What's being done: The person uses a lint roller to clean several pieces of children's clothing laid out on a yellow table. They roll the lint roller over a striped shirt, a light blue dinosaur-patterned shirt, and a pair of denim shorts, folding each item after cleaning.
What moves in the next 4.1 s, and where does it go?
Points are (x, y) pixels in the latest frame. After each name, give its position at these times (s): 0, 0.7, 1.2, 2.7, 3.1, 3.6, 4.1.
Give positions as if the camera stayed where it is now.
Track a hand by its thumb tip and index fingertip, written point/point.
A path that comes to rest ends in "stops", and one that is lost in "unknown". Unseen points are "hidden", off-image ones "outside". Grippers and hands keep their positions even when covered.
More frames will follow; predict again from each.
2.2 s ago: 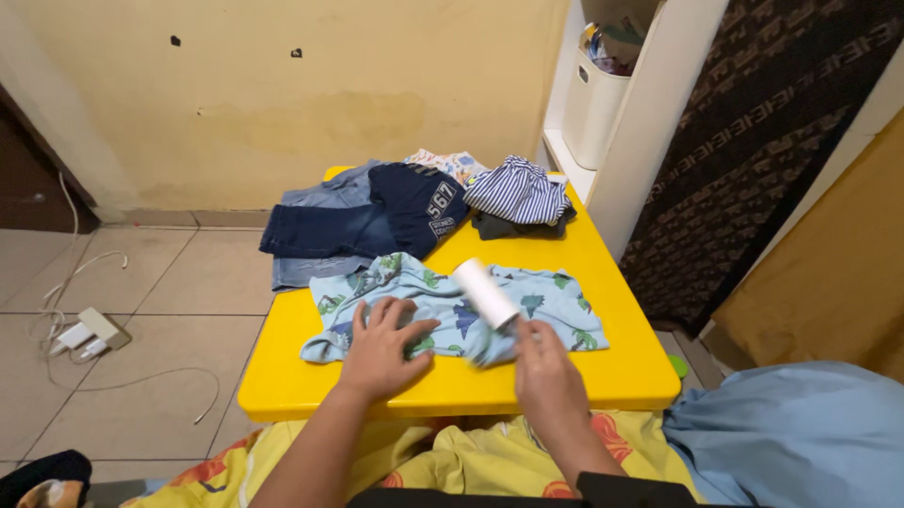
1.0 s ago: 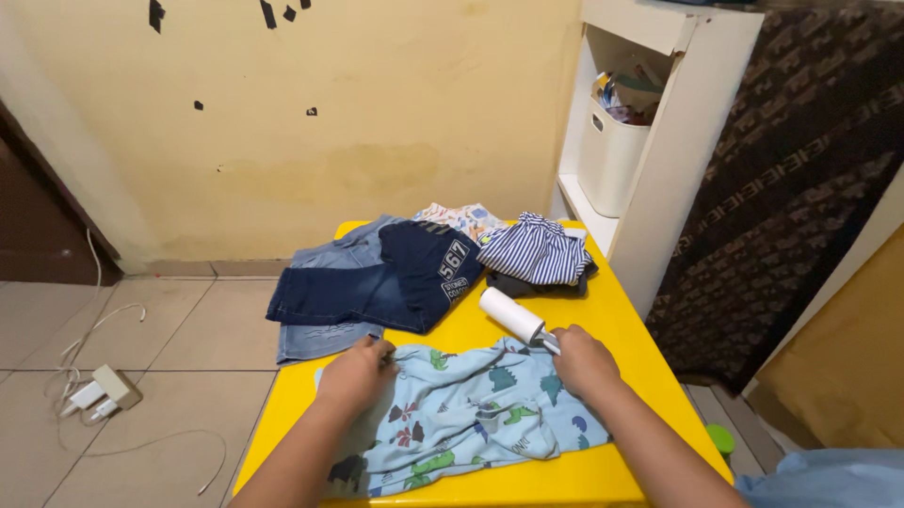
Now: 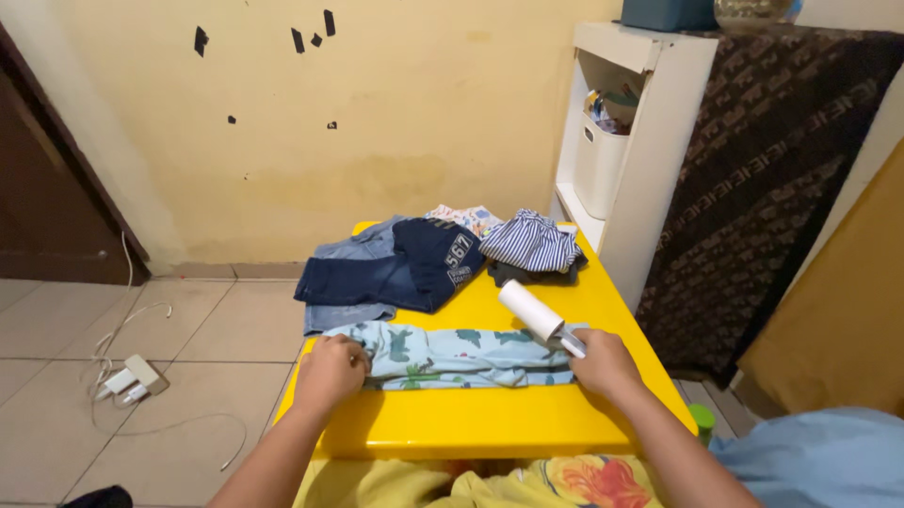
white lint roller: (538, 316) (556, 338) (573, 341) (458, 318) (471, 308) (434, 305) (466, 284)
light blue dinosaur shirt: (455, 356) (465, 358) (461, 358) (464, 364) (465, 361) (485, 362) (499, 362)
left hand: (358, 355)/(364, 358) (431, 373)/(433, 347) (428, 374)/(424, 355) (378, 341)/(367, 341) (397, 330)/(398, 333) (409, 376)/(411, 377) (385, 375)/(380, 371)
right hand: (575, 357)/(572, 338) (569, 367)/(576, 359) (573, 378)/(590, 363) (471, 350)/(483, 338) (455, 348)/(460, 352) (424, 352)/(446, 348) (448, 322)/(460, 323)

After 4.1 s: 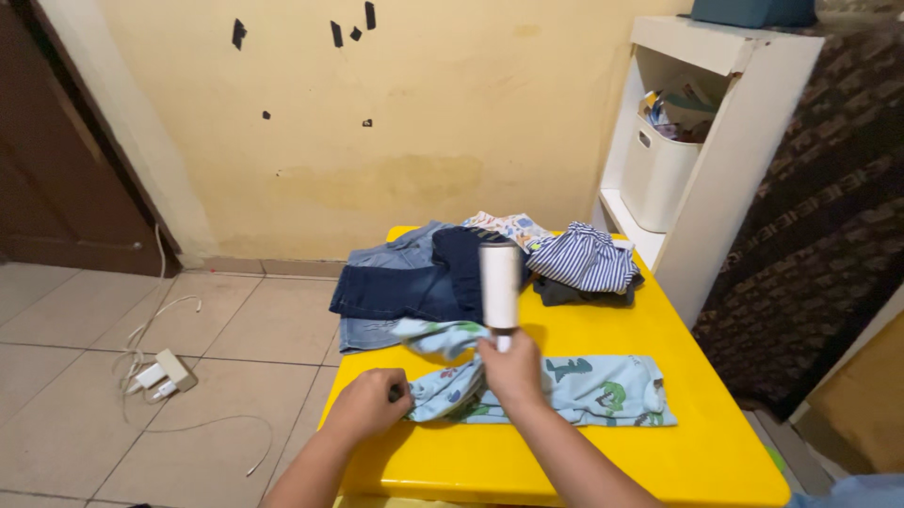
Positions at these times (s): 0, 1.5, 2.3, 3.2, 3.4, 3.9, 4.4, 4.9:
white lint roller: (500, 299) (635, 336) (637, 319) (630, 343) (628, 335) (613, 363) (637, 353) (627, 340)
light blue dinosaur shirt: (537, 389) (503, 390) (506, 388) (497, 389) stops
left hand: (410, 399)/(404, 394) (428, 391)/(407, 388) (419, 371)/(418, 366) (409, 409)/(410, 398) (420, 400)/(413, 391) (457, 390)/(462, 371) (461, 389)/(461, 371) (499, 414)/(501, 376)
right hand: (480, 342)/(493, 342) (577, 350)/(599, 358) (588, 350)/(604, 357) (614, 389)/(623, 388) (615, 383)/(649, 371) (631, 400)/(652, 366) (640, 390)/(672, 373) (607, 389)/(628, 389)

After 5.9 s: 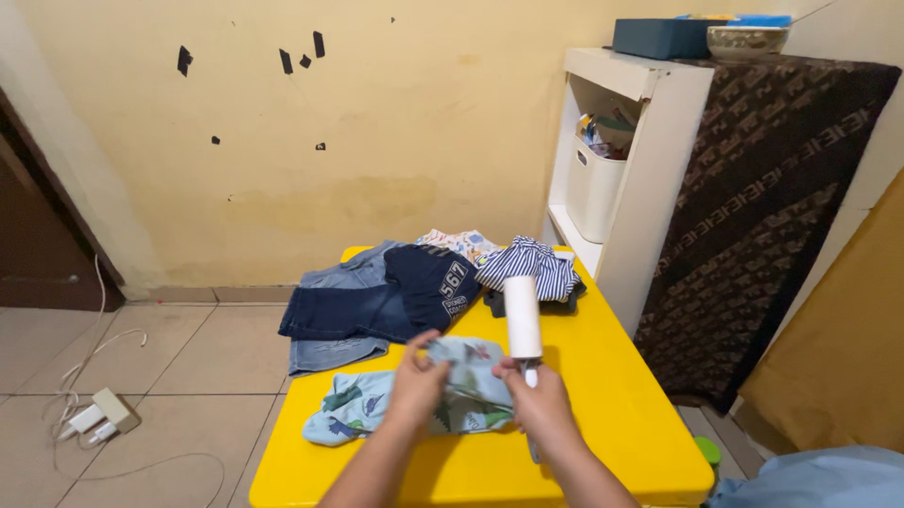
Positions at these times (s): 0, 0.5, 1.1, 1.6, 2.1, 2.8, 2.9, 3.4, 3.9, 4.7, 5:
white lint roller: (524, 329) (445, 370) (448, 366) (501, 341) (543, 338) (502, 337) (471, 341) (449, 364) (473, 350) (472, 352) (513, 330)
light blue dinosaur shirt: (431, 392) (398, 390) (399, 393) (395, 383) (439, 305) (452, 363) stops
left hand: (449, 367)/(437, 337) (367, 370)/(363, 344) (407, 422)/(388, 375) (422, 401)/(422, 356) (418, 301)/(420, 286) (408, 377)/(396, 344) (411, 378)/(407, 354) (409, 380)/(403, 364) (411, 381)/(408, 365) (409, 381)/(400, 361) (411, 377)/(388, 373)
right hand: (502, 373)/(502, 373) (471, 396)/(477, 372) (465, 391)/(477, 367) (517, 372)/(531, 349) (550, 375)/(567, 355) (522, 384)/(527, 357) (506, 386)/(506, 357) (492, 400)/(488, 367) (504, 393)/(507, 365) (503, 398)/(505, 369) (531, 384)/(542, 359)

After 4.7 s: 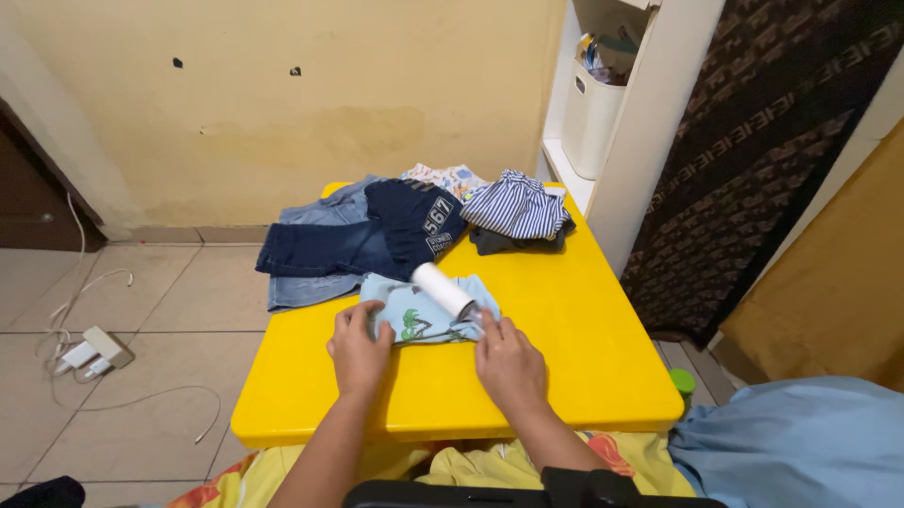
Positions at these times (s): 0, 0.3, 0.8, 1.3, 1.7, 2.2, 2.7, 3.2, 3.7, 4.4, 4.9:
white lint roller: (451, 295) (493, 273) (572, 239) (465, 301) (461, 286) (495, 263) (482, 270) (468, 290) (474, 294) (509, 274) (519, 277)
light blue dinosaur shirt: (428, 309) (433, 307) (443, 220) (462, 321) (451, 315) (441, 299) (439, 302) (438, 301) (439, 306) (425, 262) (443, 313)
left hand: (387, 325)/(376, 305) (390, 321)/(367, 317) (425, 278)/(435, 233) (441, 352)/(435, 327) (412, 337)/(413, 315) (397, 339)/(404, 315) (387, 331)/(390, 313) (392, 323)/(391, 317) (394, 320)/(390, 316) (406, 264)/(389, 255) (428, 372)/(450, 329)
right hand: (482, 340)/(483, 312) (510, 326)/(521, 302) (575, 306)/(592, 285) (508, 335)/(503, 309) (505, 325)/(501, 298) (521, 317)/(525, 289) (517, 325)/(516, 297) (510, 329)/(505, 303) (510, 333)/(509, 307) (532, 328)/(540, 305) (538, 329)/(545, 306)

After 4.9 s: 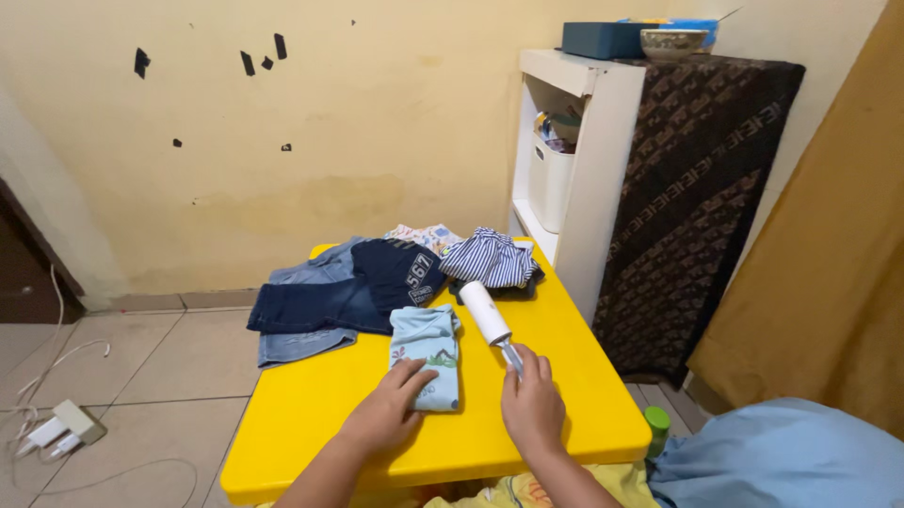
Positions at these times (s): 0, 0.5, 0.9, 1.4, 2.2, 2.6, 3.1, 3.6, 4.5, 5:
white lint roller: (490, 322) (455, 323) (487, 323) (472, 308) (472, 308) (472, 308) (472, 308) (452, 323) (382, 322) (389, 314)
light blue dinosaur shirt: (425, 357) (414, 368) (415, 361) (420, 322) (472, 239) (473, 255) (468, 255) (480, 256) stops
light blue denim shorts: (309, 296) (309, 296) (309, 296) (309, 296) (309, 296) (309, 296) (309, 296) (309, 296) (310, 310) (297, 339)
dark blue jeans: (314, 306) (314, 306) (314, 306) (314, 306) (314, 306) (314, 306) (314, 306) (314, 306) (316, 313) (317, 326)
left hand: (413, 416)/(432, 373) (367, 367)/(351, 357) (387, 366)/(376, 360) (402, 310)/(421, 304) (452, 253)/(446, 220) (450, 268)/(443, 258) (431, 294)/(430, 282) (383, 347)/(385, 333) (335, 358)/(334, 349) (343, 367)/(340, 373)
right hand: (510, 368)/(516, 347) (483, 369)/(484, 344) (507, 375)/(507, 342) (462, 306)/(445, 319) (480, 258)/(484, 226) (488, 264)/(497, 252) (486, 283)/(497, 266) (461, 354)/(467, 319) (411, 351)/(404, 318) (424, 337)/(407, 305)

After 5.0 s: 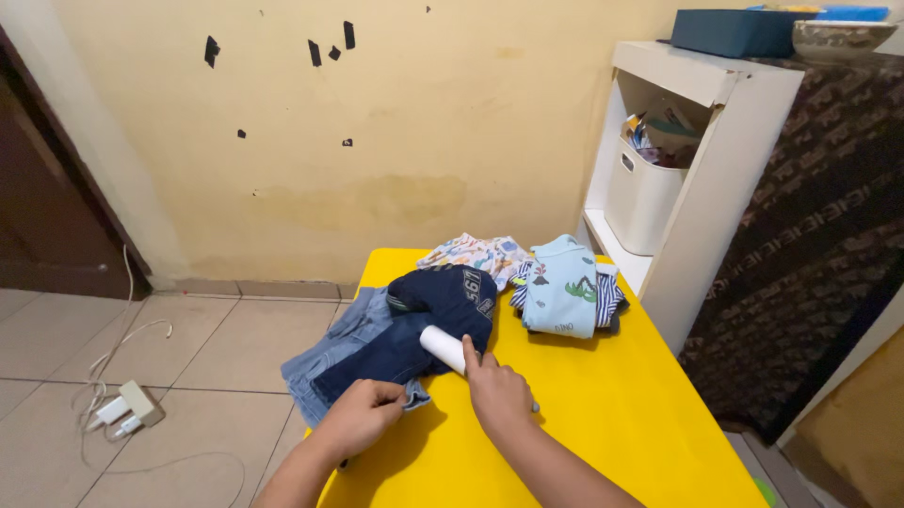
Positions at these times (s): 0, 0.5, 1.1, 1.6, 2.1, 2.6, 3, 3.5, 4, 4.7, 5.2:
white lint roller: (452, 354) (444, 361) (473, 354) (600, 350) (531, 414) (535, 391) (553, 394) (586, 415) (576, 434) (546, 428) (558, 439)
light blue denim shorts: (346, 360) (369, 402) (409, 419) (522, 428) (533, 430) (520, 405) (520, 405) (522, 407) (506, 403) stops
dark blue jeans: (370, 364) (373, 367) (412, 342) (365, 388) (348, 390) (319, 360) stops
navy 567 shirt: (448, 303) (449, 306) (438, 315) (443, 338) (443, 332) (420, 314) (421, 323) stops
left hand: (396, 411)/(392, 417) (390, 403)/(387, 364) (373, 379)/(385, 353) (365, 385)/(363, 357) (439, 410)/(441, 378) (403, 374)/(390, 365) (490, 429)/(480, 388) outside/(504, 421) (474, 468)/(478, 433) (460, 454)/(459, 411) (455, 452)/(455, 409)
right hand: (486, 377)/(470, 337) (433, 410)/(458, 398) (482, 399)/(488, 386) (610, 396)/(623, 364) (541, 445)/(555, 413) (551, 423)/(563, 399) (569, 425)/(577, 403) (605, 447)/(614, 426) (597, 459)/(604, 439) (567, 457)/(578, 436) (589, 466)/(590, 442)

